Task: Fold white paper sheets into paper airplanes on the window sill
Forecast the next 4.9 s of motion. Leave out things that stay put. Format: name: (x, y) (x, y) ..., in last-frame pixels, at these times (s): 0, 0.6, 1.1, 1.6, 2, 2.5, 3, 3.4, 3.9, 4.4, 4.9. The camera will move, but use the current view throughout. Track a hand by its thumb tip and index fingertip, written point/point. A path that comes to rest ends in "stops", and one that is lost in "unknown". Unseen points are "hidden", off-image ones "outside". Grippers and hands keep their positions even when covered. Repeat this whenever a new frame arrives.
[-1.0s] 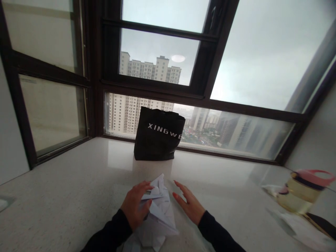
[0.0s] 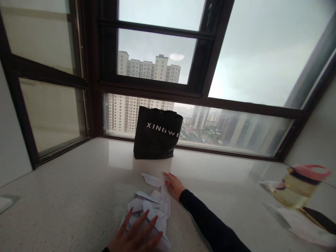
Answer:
pile of folded white papers: (148, 212) (146, 209) (146, 214) (133, 207) (115, 198) stops
left hand: (150, 247)/(161, 233) outside/(167, 218) (154, 247)/(156, 212) (147, 231)/(148, 203) (130, 214)/(132, 192) (160, 228)/(159, 198) (167, 230)/(163, 208) stops
right hand: (167, 184)/(162, 176) (160, 182)/(157, 176) (173, 184)/(169, 178) (154, 185)/(153, 181) unknown

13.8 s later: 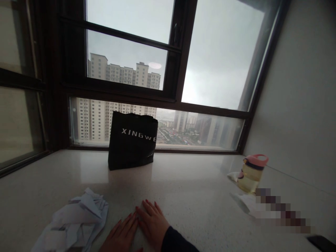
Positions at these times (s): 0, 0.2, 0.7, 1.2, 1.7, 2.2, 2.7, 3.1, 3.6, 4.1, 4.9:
pile of folded white papers: (75, 224) (75, 224) (68, 226) (70, 226) (72, 227) (71, 226) (75, 226) (73, 230) (87, 230) (78, 230) (71, 228)
folded white paper triangle: hidden hidden hidden hidden (140, 215) (138, 217) (137, 218) (137, 217) (140, 214) (135, 221) (140, 218)
folded white paper triangle: hidden hidden hidden hidden hidden hidden hidden hidden hidden (94, 200) (124, 213)
right hand: (138, 224)/(135, 210) (140, 223)/(135, 210) (139, 224)/(134, 209) (140, 224)/(135, 209) (134, 222)/(134, 221) (138, 214)/(142, 219) (138, 214)/(142, 219) (140, 213)/(142, 217) (139, 213)/(143, 218) (137, 218)/(142, 222) (142, 213)/(141, 212)

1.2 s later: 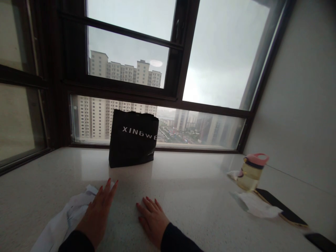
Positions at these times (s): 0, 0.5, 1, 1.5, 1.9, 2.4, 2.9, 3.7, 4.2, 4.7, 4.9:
pile of folded white papers: (73, 221) (75, 222) (74, 220) (78, 221) (76, 224) (89, 225) (81, 224) (74, 222) stops
folded white paper triangle: hidden (141, 211) (139, 213) (138, 214) (137, 213) (141, 210) (136, 216) (140, 214) (148, 199) (141, 202) (141, 202)
folded white paper triangle: hidden hidden hidden hidden hidden hidden (96, 197) (125, 209) (129, 202) (133, 202) hidden
right hand: (140, 220)/(136, 206) (135, 218)/(135, 217) (139, 211)/(143, 215) (139, 211)/(142, 215) (141, 210)/(143, 213) (140, 209)/(144, 215) (137, 214)/(142, 217) (143, 209)/(142, 208) (150, 196)/(151, 203) (145, 202)/(145, 203) (143, 204)/(144, 205)

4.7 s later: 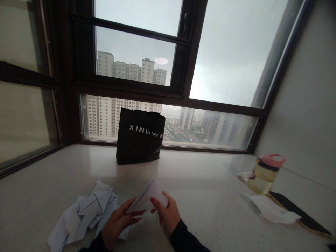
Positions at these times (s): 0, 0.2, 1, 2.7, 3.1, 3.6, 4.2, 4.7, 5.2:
pile of folded white papers: (85, 216) (85, 216) (85, 216) (93, 217) (97, 217) (97, 217) (97, 218) (87, 223) (87, 223)
folded white paper piece: hidden hidden hidden (102, 191) (97, 178) (85, 173) (100, 189) (103, 186) (101, 183)
left hand: (132, 214)/(138, 200) (136, 213)/(141, 201) (134, 208)/(140, 202) (104, 203)/(106, 187) (98, 183)/(101, 180) (88, 177)/(93, 163) (96, 191)/(94, 183) (98, 191)/(99, 174) (94, 179)/(89, 171)
right hand: (152, 199)/(152, 200) (150, 201)/(151, 202) (152, 200)/(153, 202) (154, 199)/(155, 205) stops

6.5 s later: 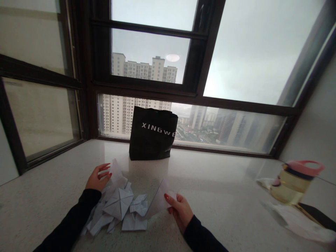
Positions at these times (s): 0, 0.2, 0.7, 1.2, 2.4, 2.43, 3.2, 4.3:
folded white paper triangle: (160, 200) (161, 199) (160, 199) (160, 199) (160, 200) (160, 200) (159, 201) (159, 206)
folded white paper piece: (117, 176) (112, 180) (117, 182) (108, 171) (147, 189) (148, 189) (153, 187) (156, 189)
left hand: (111, 173)/(108, 165) (111, 177)/(111, 172) (119, 183)/(113, 186) (110, 169)/(104, 170) (145, 198)/(146, 188) (145, 199)/(146, 187) (153, 222)/(153, 190) (157, 216)/(157, 194)

